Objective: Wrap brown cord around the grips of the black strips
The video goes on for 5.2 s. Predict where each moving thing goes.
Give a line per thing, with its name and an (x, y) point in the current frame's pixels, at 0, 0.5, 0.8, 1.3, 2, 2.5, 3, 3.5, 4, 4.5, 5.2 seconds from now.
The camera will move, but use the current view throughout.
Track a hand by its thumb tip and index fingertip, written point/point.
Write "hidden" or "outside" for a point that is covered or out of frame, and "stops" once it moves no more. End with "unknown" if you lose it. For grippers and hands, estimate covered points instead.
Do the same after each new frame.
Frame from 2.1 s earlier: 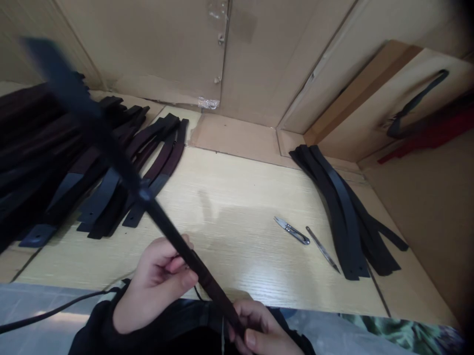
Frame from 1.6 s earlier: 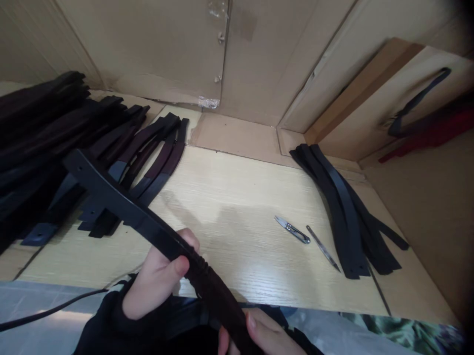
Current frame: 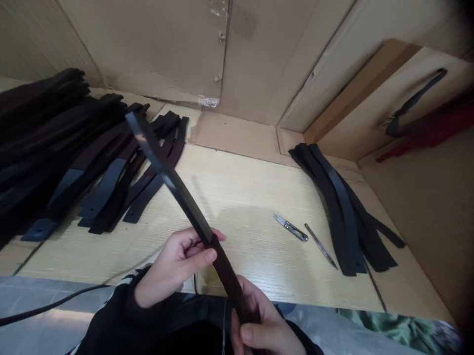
curved black strip: (226, 273) (220, 286) (218, 300) (226, 283) (226, 276) (224, 278) (220, 278) (223, 285) (220, 287) (227, 287) (232, 290)
brown cord: (206, 244) (199, 266) (207, 270) (204, 263) (202, 250) (202, 257) (193, 253) (205, 260) (199, 265) (205, 266) (201, 260)
left hand: (221, 250)/(223, 240) (184, 266)/(214, 250) (205, 250)/(207, 258) (205, 254)/(210, 251) (213, 254)/(220, 255) (214, 256)/(217, 244) (206, 255)/(210, 251) (210, 261)/(218, 250) (201, 280)/(207, 250) (204, 266)/(214, 255) (209, 282)/(213, 268)
right hand: (239, 329)/(232, 306) (240, 326)/(226, 321) (246, 346)/(224, 339) (255, 329)/(225, 310) (235, 313)/(238, 301) (263, 340)/(250, 333) (260, 312)/(235, 320) (241, 326)/(247, 317) (249, 332)/(237, 319) (262, 311)/(237, 305) (242, 325)/(257, 317)

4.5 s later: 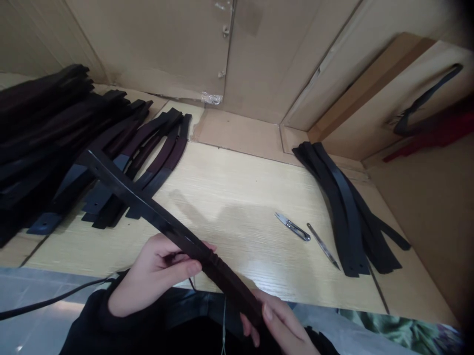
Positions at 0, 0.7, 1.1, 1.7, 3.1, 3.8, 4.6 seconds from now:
curved black strip: (228, 284) (233, 288) (230, 300) (235, 288) (232, 282) (229, 289) (242, 277)
brown cord: (206, 262) (202, 257) (208, 270) (210, 265) (212, 259) (208, 266) (212, 271)
left hand: (205, 263)/(216, 252) (210, 278)/(214, 265) (213, 266)/(217, 272) (212, 266)/(220, 254) (213, 260)/(221, 252) (208, 258)/(218, 245) (204, 273)/(219, 249)
right hand: (263, 309)/(237, 303) (243, 322)/(258, 315) (253, 309)/(219, 330) (263, 306)/(235, 308) (239, 323)/(252, 302) (238, 330)/(239, 306) (267, 309)/(265, 279)

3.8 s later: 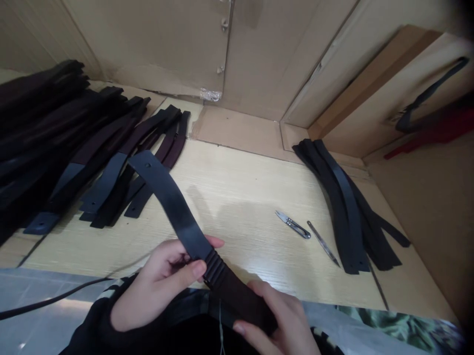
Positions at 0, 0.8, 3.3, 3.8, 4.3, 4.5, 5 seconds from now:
curved black strip: (230, 288) (242, 276) (324, 259) (317, 244) (316, 267) (320, 282) (313, 277)
brown cord: (208, 265) (212, 271) (273, 263) (273, 256) (270, 267) (275, 283) (271, 280)
left hand: (207, 258)/(218, 244) (204, 273)/(219, 248) (244, 258)/(255, 230) (253, 261)/(246, 246) (237, 260)/(237, 257) (243, 286)/(246, 267) (236, 278)/(237, 273)
right hand: (239, 329)/(239, 304) (267, 308)/(266, 277) (427, 231)/(375, 242) unknown

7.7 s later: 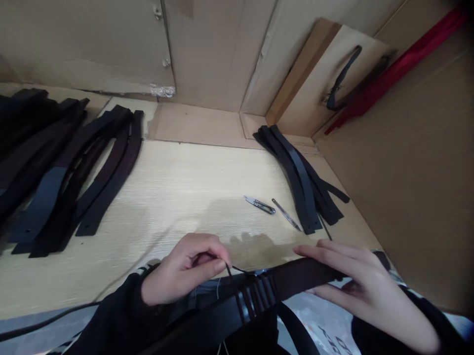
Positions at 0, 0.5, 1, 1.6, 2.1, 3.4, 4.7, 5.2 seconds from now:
curved black strip: (281, 283) (257, 232) (242, 231) (239, 230) (249, 224) (244, 241) (232, 258) (220, 278)
brown cord: (233, 280) (214, 230) (198, 234) (197, 228) (189, 224) (201, 231) (188, 249) (175, 276)
left hand: (226, 257)/(226, 268) (206, 242)/(214, 253) (194, 245)/(201, 256) (192, 241)/(199, 251) (180, 235)/(182, 249) (172, 230)/(173, 240) (171, 262)/(192, 222) (188, 230)/(210, 246)
right hand: (304, 281)/(295, 251) (274, 242)/(285, 238) (266, 241)/(264, 217) (260, 241)/(260, 221) (276, 228)/(272, 222) (265, 268)/(268, 225) (252, 292)/(258, 247) (241, 321)/(249, 265)

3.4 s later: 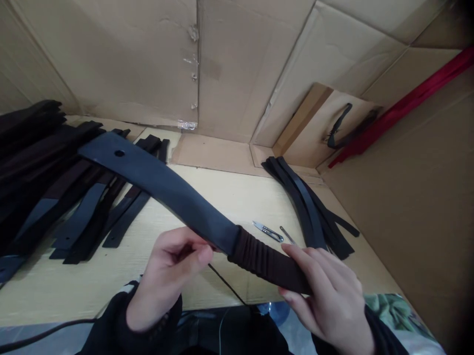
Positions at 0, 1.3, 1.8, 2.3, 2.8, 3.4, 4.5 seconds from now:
curved black strip: (263, 261) (255, 274) (242, 294) (241, 302) (236, 309) (243, 276) (251, 282)
brown cord: (232, 248) (224, 260) (211, 283) (213, 287) (210, 290) (220, 265) (232, 274)
left hand: (209, 245)/(211, 252) (213, 269)/(227, 239) (223, 246)/(236, 262) (223, 262)/(224, 279) (221, 264)/(208, 280) (219, 247)/(226, 245) (233, 285)/(238, 256)
right hand: (283, 286)/(283, 249) (272, 306)/(274, 270) (264, 331)/(265, 286) (267, 344)/(265, 296) (260, 344)/(261, 303) (264, 304)/(264, 274) (257, 300)/(259, 271)

